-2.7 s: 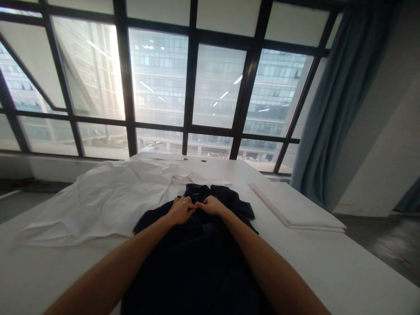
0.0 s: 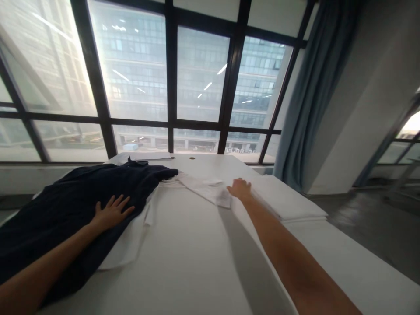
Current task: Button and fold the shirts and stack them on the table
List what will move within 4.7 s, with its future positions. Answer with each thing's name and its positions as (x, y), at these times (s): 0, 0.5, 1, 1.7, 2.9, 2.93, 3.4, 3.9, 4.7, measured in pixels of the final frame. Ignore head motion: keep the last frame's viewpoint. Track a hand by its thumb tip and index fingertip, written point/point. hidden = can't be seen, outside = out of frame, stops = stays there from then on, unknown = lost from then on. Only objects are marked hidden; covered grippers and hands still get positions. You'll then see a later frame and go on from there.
navy shirt: (75, 214) (26, 252) stops
white long-sleeved shirt: (282, 198) (271, 187) (201, 210) (186, 312) (234, 257) (234, 260) (223, 272) (192, 285) (184, 259)
left hand: (132, 208)/(131, 200) (152, 196)/(150, 196) (179, 201)/(172, 189) (186, 246)/(187, 231) (69, 212)/(64, 217) (65, 213)/(58, 218) (204, 277)/(205, 256) (145, 254)/(145, 250) (185, 200)/(171, 209)
right hand: (228, 188)/(233, 184) (285, 173)/(276, 178) (232, 217)/(235, 229) (197, 233)/(193, 222) (281, 206)/(284, 212) (280, 207)/(284, 215) (260, 217)/(252, 216) (266, 198)/(262, 190) (197, 199)/(204, 204)

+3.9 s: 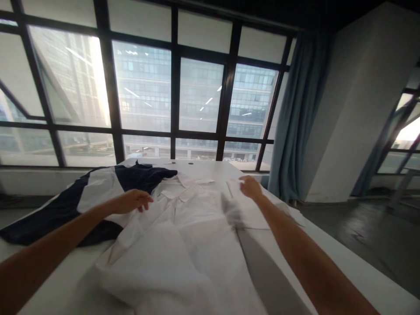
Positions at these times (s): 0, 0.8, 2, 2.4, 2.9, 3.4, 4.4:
white long-sleeved shirt: (184, 254) (178, 233) (182, 235) (183, 241) (186, 229) (188, 237) (187, 243)
left hand: (152, 208)/(151, 212) (181, 190)/(170, 196) (170, 181)/(170, 177) (168, 185)/(169, 183) (181, 187)/(181, 180) (150, 243)/(155, 238) (182, 201)/(184, 200)
right hand: (240, 187)/(239, 182) (190, 190)/(196, 195) (206, 191)/(207, 190) (200, 183)/(201, 184) (182, 183)/(186, 171) (191, 213)/(190, 203) (182, 201)/(192, 204)

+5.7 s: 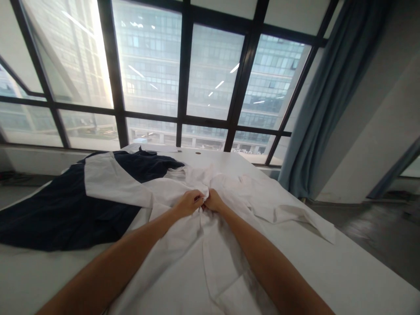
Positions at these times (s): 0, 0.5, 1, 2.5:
left hand: (199, 198)/(201, 200) (194, 197)/(188, 201) (195, 199)/(196, 200) (193, 193)/(195, 194)
right hand: (201, 199)/(201, 203) (198, 193)/(208, 199) (199, 197)/(200, 200) (198, 193)/(198, 195)

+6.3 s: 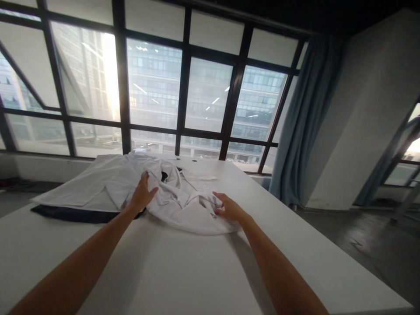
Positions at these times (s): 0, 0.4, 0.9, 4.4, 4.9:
white button-up shirt: (189, 208) (186, 245) (198, 261) (175, 250) (177, 246)
left hand: (156, 187)/(148, 171) (154, 188)/(150, 175) (185, 220)/(186, 215) (131, 171)/(135, 166) (183, 202)/(179, 205)
right hand: (216, 210)/(212, 195) (192, 212)/(196, 212) (217, 216)/(219, 213) (211, 196)/(216, 199) (186, 204)/(185, 205)

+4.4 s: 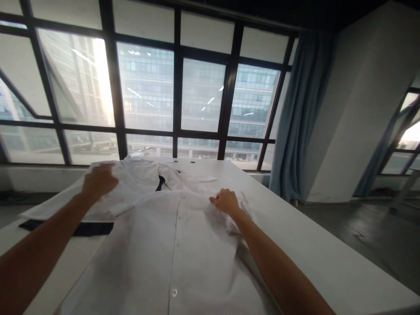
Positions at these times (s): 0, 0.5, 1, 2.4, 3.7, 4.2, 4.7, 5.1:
white button-up shirt: (176, 258) (176, 251) (174, 258) (173, 258) (175, 258) (134, 190) (127, 180) (118, 181)
left hand: (125, 178)/(129, 172) (182, 206)/(178, 209) (180, 208)/(180, 212) (185, 211)/(184, 210) (160, 220)/(159, 212) (116, 129)/(109, 129) (149, 191)/(146, 184) (141, 193)/(143, 186)
right hand: (211, 198)/(216, 201) (185, 208)/(184, 209) (186, 209)/(187, 214) (188, 210)/(189, 216) (219, 217)/(219, 208) (182, 154)/(184, 152) (181, 194)/(188, 188) (204, 174)/(206, 171)

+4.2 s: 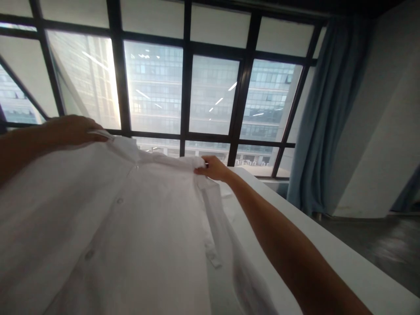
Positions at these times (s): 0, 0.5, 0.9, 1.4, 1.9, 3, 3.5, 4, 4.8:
white button-up shirt: (125, 227) (120, 204) (111, 202) (115, 205) (86, 226) outside outside (181, 265) (179, 273)
left hand: (107, 136)/(100, 137) (150, 213)/(147, 202) (140, 215)/(143, 204) (156, 222)/(155, 218) (173, 204)/(173, 209) (143, 311)/(144, 288) (149, 286)/(144, 284) (124, 216)/(124, 214) (147, 210)/(146, 211)
right hand: (194, 171)/(195, 167) (190, 219)/(198, 208) (218, 189)/(220, 184) (220, 213)/(223, 211) (237, 237)/(238, 232) (250, 241)/(239, 232) (239, 240)/(237, 243) (217, 201)/(219, 196) (273, 217)/(273, 215)

